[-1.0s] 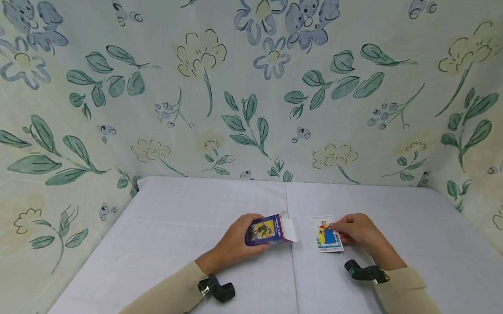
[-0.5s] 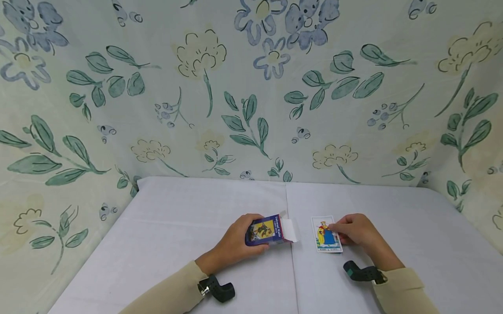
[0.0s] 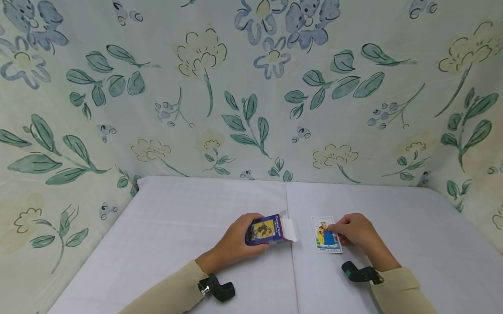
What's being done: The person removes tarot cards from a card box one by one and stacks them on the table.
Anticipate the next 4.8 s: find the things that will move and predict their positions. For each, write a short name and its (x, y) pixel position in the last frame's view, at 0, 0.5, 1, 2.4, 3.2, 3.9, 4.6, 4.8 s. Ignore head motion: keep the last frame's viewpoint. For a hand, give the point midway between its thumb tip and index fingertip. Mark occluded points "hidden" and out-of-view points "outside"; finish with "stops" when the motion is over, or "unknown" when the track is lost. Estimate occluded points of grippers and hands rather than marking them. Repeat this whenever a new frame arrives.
right hand: (339, 232) (339, 233) (340, 232) (338, 228) (337, 227) (337, 226) (327, 219) (323, 218)

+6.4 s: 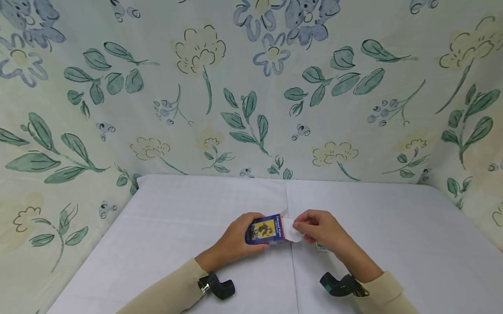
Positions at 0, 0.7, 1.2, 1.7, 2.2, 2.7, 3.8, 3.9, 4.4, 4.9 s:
right hand: (298, 225) (290, 232) (287, 234) (288, 238) (287, 237) (287, 238) (289, 234) (289, 235) (293, 237) (298, 236)

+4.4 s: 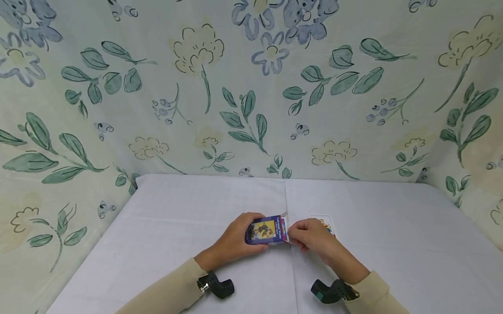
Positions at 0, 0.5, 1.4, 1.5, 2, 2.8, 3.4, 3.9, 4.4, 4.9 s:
tarot card with angel and red cross: (285, 229) (288, 228) (291, 226) (292, 225) (296, 223) (302, 220) (308, 214) (311, 206) (317, 204) (320, 207)
right hand: (293, 236) (297, 235) (305, 232) (307, 231) (313, 227) (324, 219) (329, 212) (333, 207) (337, 202) (338, 200)

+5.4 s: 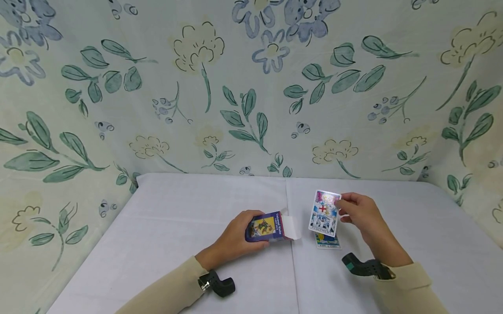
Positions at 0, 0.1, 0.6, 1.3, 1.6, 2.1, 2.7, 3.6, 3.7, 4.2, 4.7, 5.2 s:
tarot card with angel and red cross: (325, 213) (326, 216) (326, 220) (327, 230) (326, 231) (325, 234) stops
right hand: (340, 200) (340, 201) (339, 207) (338, 218) (338, 220) (338, 224) (338, 224) (312, 215) (309, 217) (297, 225) (292, 231) (291, 234)

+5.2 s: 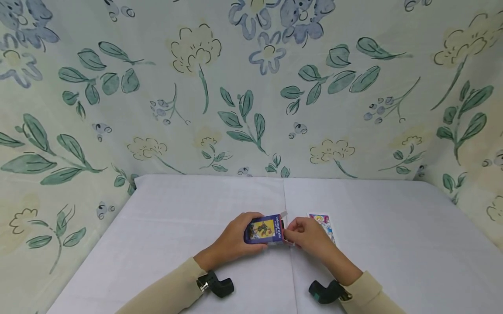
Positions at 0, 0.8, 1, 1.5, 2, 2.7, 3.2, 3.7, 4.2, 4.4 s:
tarot card with swords and black sky: (284, 229) (289, 229) (290, 229) (292, 226) (295, 224) (300, 220) (305, 216) (310, 212) (314, 210) (315, 208)
right hand: (289, 234) (296, 232) (298, 231) (304, 226) (308, 223) (319, 215) (326, 209) (331, 206) stops

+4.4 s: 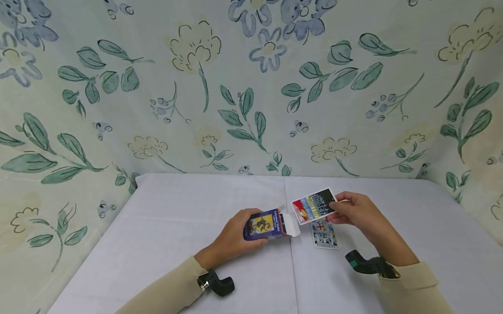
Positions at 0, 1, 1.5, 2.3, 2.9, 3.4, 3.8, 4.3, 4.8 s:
tarot card with swords and black sky: (316, 207) (321, 206) (321, 210) (324, 216) (325, 226) (325, 228) stops
right hand: (334, 203) (338, 200) (337, 200) (336, 203) (335, 212) (336, 215) stops

